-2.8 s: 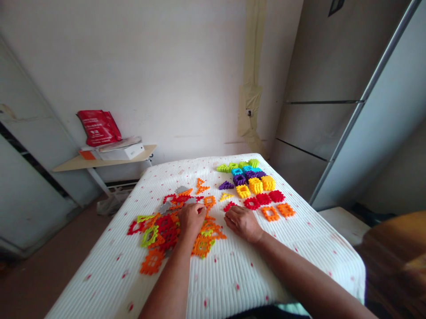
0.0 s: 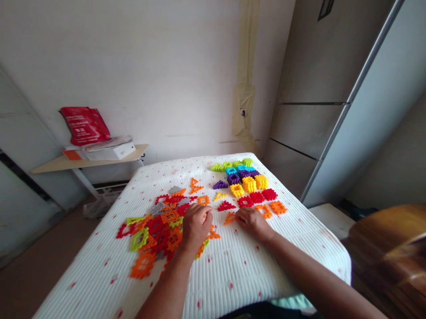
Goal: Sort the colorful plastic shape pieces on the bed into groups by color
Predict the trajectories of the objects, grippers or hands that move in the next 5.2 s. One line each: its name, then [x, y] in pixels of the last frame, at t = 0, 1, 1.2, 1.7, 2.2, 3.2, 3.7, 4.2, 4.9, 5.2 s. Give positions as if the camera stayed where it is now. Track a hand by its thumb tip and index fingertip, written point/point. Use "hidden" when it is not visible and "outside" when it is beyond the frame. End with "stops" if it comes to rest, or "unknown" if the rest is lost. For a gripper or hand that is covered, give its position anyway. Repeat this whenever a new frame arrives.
orange square piece: [204, 201] [204, 201] [204, 201] [204, 201] [210, 204] [220, 208] [222, 212] [220, 207] [273, 207] [278, 206]
left hand: [209, 211]/[213, 213] [195, 207]/[198, 205] [199, 205]/[202, 197] [198, 205]/[203, 194] [205, 210]/[208, 191] [214, 213]/[212, 213] [214, 211]/[211, 220] [211, 208]/[211, 216] [204, 206]/[207, 206] [204, 207]/[207, 207]
right hand: [239, 217]/[241, 224] [232, 217]/[234, 224] [235, 217]/[232, 221] [234, 219]/[231, 223] [230, 217]/[226, 212] [225, 212]/[223, 203] [220, 218]/[219, 201] [220, 217]/[224, 205] [268, 208]/[270, 203] [280, 209]/[282, 207]

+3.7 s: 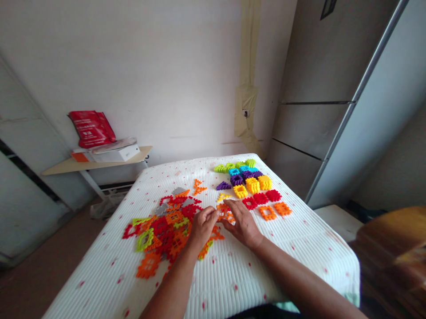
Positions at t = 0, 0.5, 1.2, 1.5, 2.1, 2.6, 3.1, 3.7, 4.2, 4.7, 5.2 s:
orange square piece: [226, 213] [223, 208] [277, 209] [281, 207] stops
orange triangle piece: [198, 191] [198, 191] [198, 191] [198, 191] [198, 191] [198, 191] [201, 189] [201, 195] [208, 204] [220, 211] [226, 211]
left hand: [218, 212]/[215, 221] [215, 209]/[215, 218] [208, 207]/[211, 207] [208, 208]/[211, 208] [204, 207]/[208, 210] [192, 193]/[195, 193] [195, 194]/[197, 194] [200, 205]/[193, 190] [210, 213]/[201, 195] [212, 217]/[216, 214] [217, 218]/[220, 217]
right hand: [223, 219]/[223, 202] [224, 218]/[228, 206] [273, 209]/[274, 204] [284, 211]/[287, 208] [284, 214]/[286, 213] [276, 206]/[277, 200] [271, 206]/[268, 206] [241, 203]/[235, 202] [216, 205]/[213, 201] [226, 206]/[221, 204] [232, 214]/[227, 206]

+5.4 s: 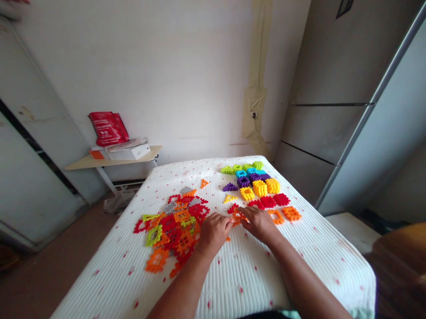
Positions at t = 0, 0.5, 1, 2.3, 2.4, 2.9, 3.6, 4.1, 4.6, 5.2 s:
orange triangle piece: [204, 183] [204, 183] [204, 183] [204, 183] [204, 183] [206, 182] [209, 186] [224, 205] [236, 213] [238, 218]
left hand: [229, 221]/[229, 224] [230, 226]/[229, 230] [232, 227]/[229, 228] [230, 226]/[229, 227] [229, 222]/[228, 222] [202, 187]/[204, 184] [203, 190]/[205, 190] [217, 214]/[221, 206] [226, 221]/[232, 214] [227, 222]/[232, 225]
right hand: [244, 220]/[239, 214] [248, 222]/[241, 217] [247, 220]/[242, 219] [246, 220]/[242, 219] [245, 220]/[241, 215] [247, 208]/[244, 211] [249, 207]/[245, 208] [240, 213]/[236, 206] [246, 214]/[245, 219] unknown

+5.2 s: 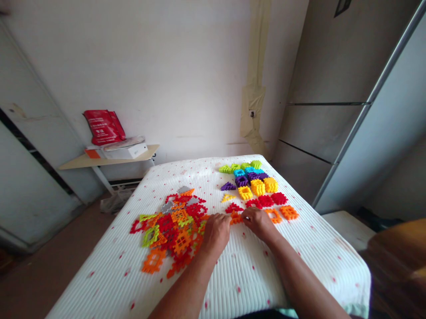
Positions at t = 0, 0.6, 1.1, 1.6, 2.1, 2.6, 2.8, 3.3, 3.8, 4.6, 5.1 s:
orange square piece: [180, 214] [180, 214] [180, 214] [180, 214] [182, 210] [221, 212] [222, 212] [226, 213] [228, 215] [229, 215] [263, 206]
left hand: [225, 222]/[230, 224] [224, 223]/[230, 226] [224, 219]/[228, 219] [180, 219]/[180, 214] [178, 209]/[178, 209] [215, 209]/[213, 209] [217, 210]/[214, 211] [220, 214]/[216, 210] [221, 213]/[217, 215] [219, 213]/[215, 215] [218, 211]/[214, 209]

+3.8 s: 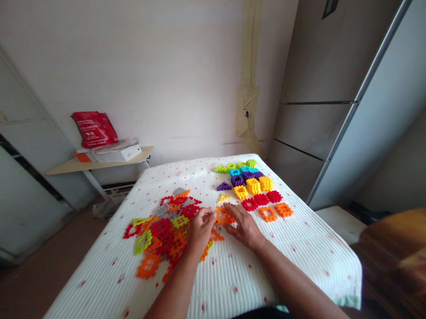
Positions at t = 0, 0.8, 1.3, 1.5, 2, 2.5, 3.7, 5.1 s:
orange square piece: [224, 215] [225, 215] [258, 205] [285, 207] stops
orange triangle piece: [184, 194] [184, 194] [184, 194] [184, 194] [184, 194] [184, 194] [185, 193] [218, 211]
left hand: [216, 214]/[213, 216] [215, 214]/[211, 216] [213, 212]/[210, 210] [211, 211]/[209, 210] [211, 212]/[210, 211] [212, 212]/[210, 212] [184, 196]/[185, 196] [213, 218]/[211, 211]
right hand: [227, 225]/[223, 205] [222, 225]/[224, 211] [255, 210]/[256, 201] [282, 208]/[284, 203] [286, 211]/[287, 208] [285, 212]/[286, 209] [254, 209]/[251, 207] [230, 215]/[227, 217]

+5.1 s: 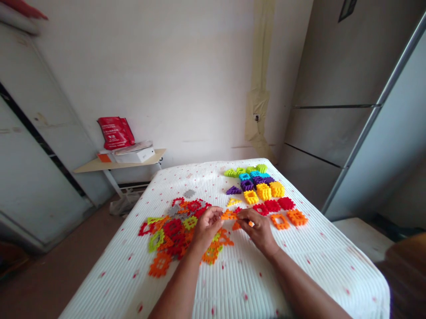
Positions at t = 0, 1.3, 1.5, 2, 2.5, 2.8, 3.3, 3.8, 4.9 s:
orange triangle piece: [229, 214] [242, 222] [242, 222] [241, 222] [241, 223] [241, 223] [241, 223] hidden hidden
orange triangle piece: [217, 221] [217, 221] [217, 221] [217, 221] [217, 221] [216, 220] [223, 215] [230, 223] [240, 216]
left hand: [223, 222]/[222, 214] [230, 227]/[237, 228] [229, 228]/[236, 228] [229, 228]/[235, 229] [210, 218]/[217, 213] [208, 220]/[212, 218] [216, 215]/[217, 207] [224, 221]/[225, 207] [208, 212]/[211, 206]
right hand: [240, 220]/[238, 221] [255, 223]/[251, 227] [255, 223]/[251, 228] [254, 224]/[250, 227] [253, 217]/[251, 219] [254, 216]/[252, 219] [247, 220]/[243, 218] [240, 226]/[234, 223] [249, 217]/[248, 221]

